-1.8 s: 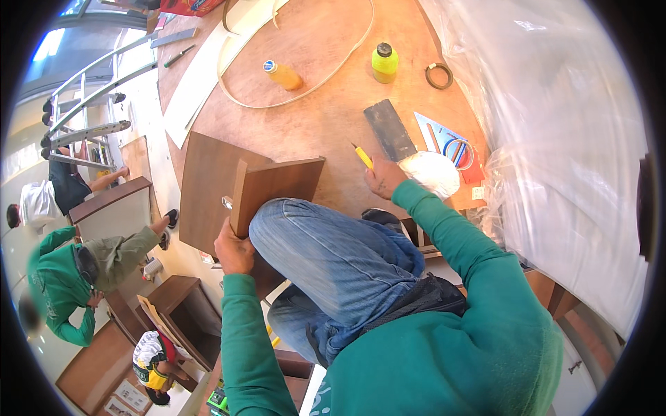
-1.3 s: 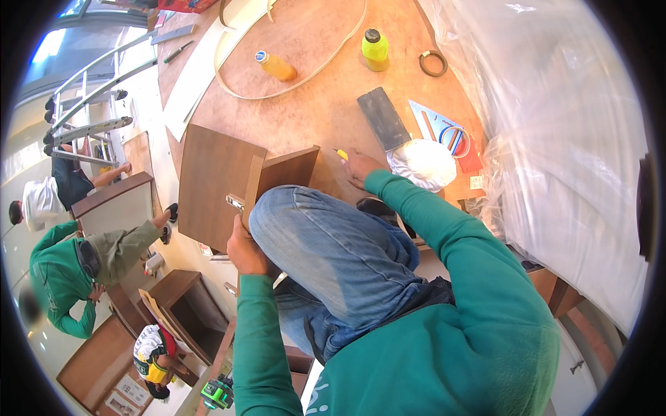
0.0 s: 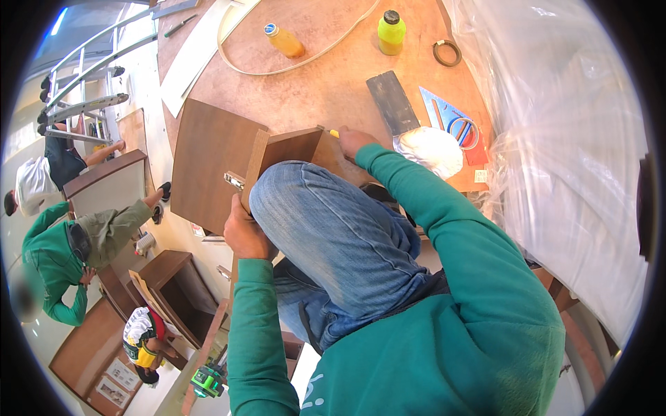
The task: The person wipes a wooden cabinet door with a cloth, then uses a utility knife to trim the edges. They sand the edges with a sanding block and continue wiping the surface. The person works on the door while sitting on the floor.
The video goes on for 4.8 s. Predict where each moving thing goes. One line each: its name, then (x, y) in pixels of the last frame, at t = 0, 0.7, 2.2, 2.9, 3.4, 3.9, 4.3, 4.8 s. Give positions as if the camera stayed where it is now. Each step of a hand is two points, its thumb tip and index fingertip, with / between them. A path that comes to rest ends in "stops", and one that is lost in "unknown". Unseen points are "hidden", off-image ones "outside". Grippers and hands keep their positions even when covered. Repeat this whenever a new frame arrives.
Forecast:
wooden cabinet door with hinges and white inner face: (279, 154) (277, 152) (276, 147) (286, 149) (284, 146) (282, 150) (267, 196) (276, 223)
yellow utility knife: (335, 133) (334, 136) (345, 142) (334, 137) (335, 137) (361, 147) (395, 151) (399, 105)
left hand: (263, 204)/(243, 195) (263, 205)/(241, 196) (266, 203)/(244, 197) (272, 207)/(248, 199) (270, 206)/(247, 199) (272, 204)/(251, 201) (274, 220)/(242, 201) (274, 239)/(254, 238)
right hand: (349, 144)/(348, 138) (345, 146)/(346, 139) (349, 150)/(351, 146) (344, 147)/(348, 141) (346, 149)/(347, 140) (364, 158)/(369, 148) (387, 159)/(393, 152) (379, 113)/(395, 116)

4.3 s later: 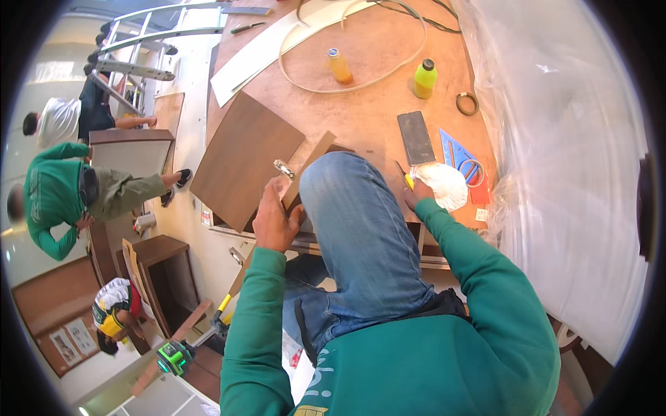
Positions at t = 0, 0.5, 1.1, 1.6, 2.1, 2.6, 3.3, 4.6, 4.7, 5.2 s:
wooden cabinet door with hinges and white inner face: (299, 185) (300, 211) (286, 217) (291, 224) (319, 223) (335, 219) (249, 232) (246, 216) (249, 211) (282, 192)
yellow utility knife: (409, 181) (422, 134) (271, 130) (365, 88) (390, 168) (403, 165) (371, 159) (345, 86) (344, 85) (345, 104)
left hand: (299, 209)/(276, 183) (293, 226)/(276, 221) (276, 235)/(258, 222) (284, 241)/(273, 236) (291, 259)/(282, 238) (294, 239)/(294, 244) (211, 277)/(217, 262) (213, 299)/(208, 293) (216, 294)/(211, 285) (252, 257)/(244, 248)
right hand: (401, 188)/(407, 183) (404, 141)/(415, 147) (261, 154)/(281, 136) (337, 98)/(357, 105) (356, 165)/(383, 164) (370, 170)/(391, 169) (342, 156)/(357, 151) (334, 60)/(333, 70) (334, 60)/(332, 68) (337, 84)/(337, 91)

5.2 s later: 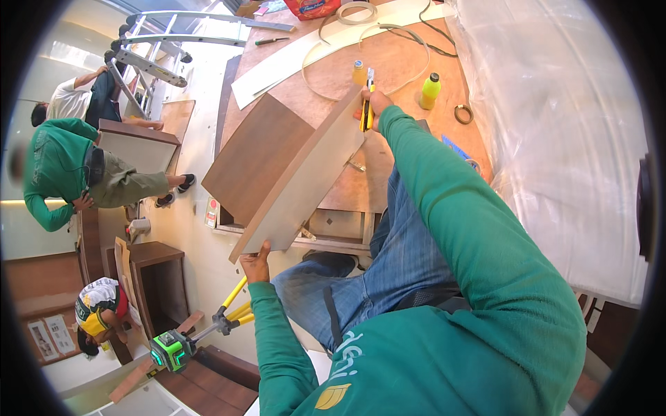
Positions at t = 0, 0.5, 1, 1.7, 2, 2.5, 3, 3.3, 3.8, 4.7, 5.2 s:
wooden cabinet door with hinges and white inner face: (307, 177) (310, 186) (316, 180) (329, 163) (345, 150) (359, 138) stops
yellow utility knife: (367, 106) (365, 113) (373, 109) (430, 156) (399, 173) (380, 160) (375, 162) (374, 162) (382, 167) (373, 161) (381, 164)
left hand: (269, 241)/(259, 234) (274, 247)/(267, 242) (304, 239)/(294, 222) (312, 186)/(295, 173) (339, 153)/(328, 133) (363, 140)/(350, 131) (356, 144)/(338, 136) (356, 147)/(342, 141) (351, 149)/(343, 140) (354, 151)/(346, 139) (353, 155)/(344, 144)
right hand: (362, 88)/(360, 95) (356, 99)/(355, 102) (360, 96)/(362, 100) (426, 163)/(433, 156) (399, 177)/(404, 176) (384, 166)/(388, 165) (379, 166)/(383, 167) (383, 170)/(383, 167) (388, 173)/(391, 174) (379, 167)/(381, 167) (388, 173)/(391, 172)

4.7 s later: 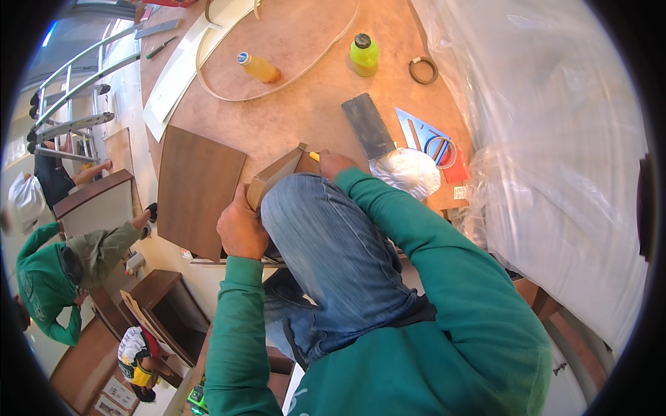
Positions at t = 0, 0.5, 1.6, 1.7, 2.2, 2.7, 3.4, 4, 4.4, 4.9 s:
wooden cabinet door with hinges and white inner face: (271, 178) (271, 178) (275, 176) (274, 177) (274, 176) (272, 177) (240, 200) (244, 222) (236, 232) (248, 227)
yellow utility knife: (314, 156) (324, 159) (328, 160) (318, 156) (315, 155) (341, 180) (360, 165) stops
left hand: (268, 200)/(253, 189) (270, 204)/(254, 193) (275, 202)/(257, 192) (275, 201)/(257, 193) (275, 203)/(257, 191) (273, 198)/(253, 190) (223, 236)/(203, 215) (230, 240)/(212, 219) (237, 235)/(218, 214) (238, 232)/(221, 208)
right hand: (322, 165)/(326, 161) (334, 171)/(339, 166) (340, 175)/(341, 165) (330, 168)/(330, 159) (325, 163)/(326, 159) (349, 188)/(350, 181) (315, 153)/(306, 135) (326, 161)/(326, 156) (339, 157)/(342, 151) (349, 217)/(352, 210)

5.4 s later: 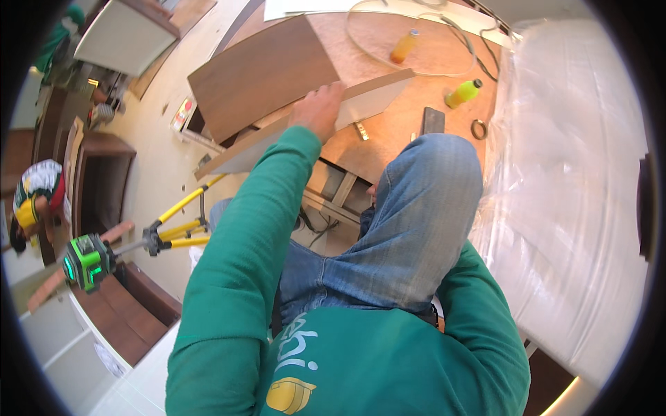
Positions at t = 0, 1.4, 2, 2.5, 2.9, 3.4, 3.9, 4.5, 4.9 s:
wooden cabinet door with hinges and white inner face: (343, 110) (284, 137) (287, 131) (231, 49) (249, 29) (355, 90) (361, 95) (371, 96) (387, 94)
yellow utility knife: (411, 152) (411, 152) (411, 152) (411, 152) (411, 152) (411, 152) (403, 153) (401, 146) (390, 137)
left hand: (328, 112)/(340, 88) (218, 172)/(206, 163) (205, 176)/(204, 174) (185, 139)/(174, 120) (176, 66)/(153, 64) (342, 87)/(303, 68) (345, 93)/(327, 67) (355, 100)/(341, 81) (386, 97)/(387, 81)
right hand: (380, 188)/(378, 190) (376, 105)/(368, 68) (293, 126)/(298, 108) (344, 24)/(342, 19) (358, 38)/(362, 36) (414, 160)/(421, 162) (397, 173)/(406, 164) (392, 152)/(402, 153) (386, 139)/(390, 143)

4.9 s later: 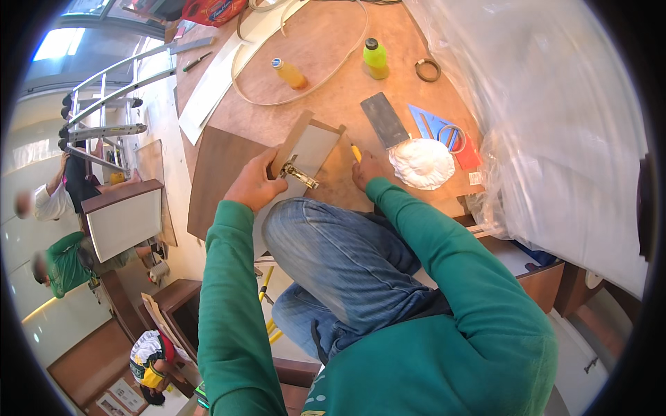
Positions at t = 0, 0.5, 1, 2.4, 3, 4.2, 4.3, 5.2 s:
wooden cabinet door with hinges and white inner face: (295, 166) (309, 150) (303, 144) (305, 144) (306, 143) (310, 139) stops
yellow utility knife: (357, 154) (366, 151) (350, 142) (355, 150) (345, 138) stops
left hand: (292, 177)/(287, 150) (310, 142)/(292, 144) (300, 137)/(283, 132) stops
right hand: (354, 161)/(363, 158) (365, 161)/(372, 158) (349, 150)/(357, 149) (360, 160)/(364, 155) (351, 151)/(355, 147) (350, 148)/(356, 146) stops

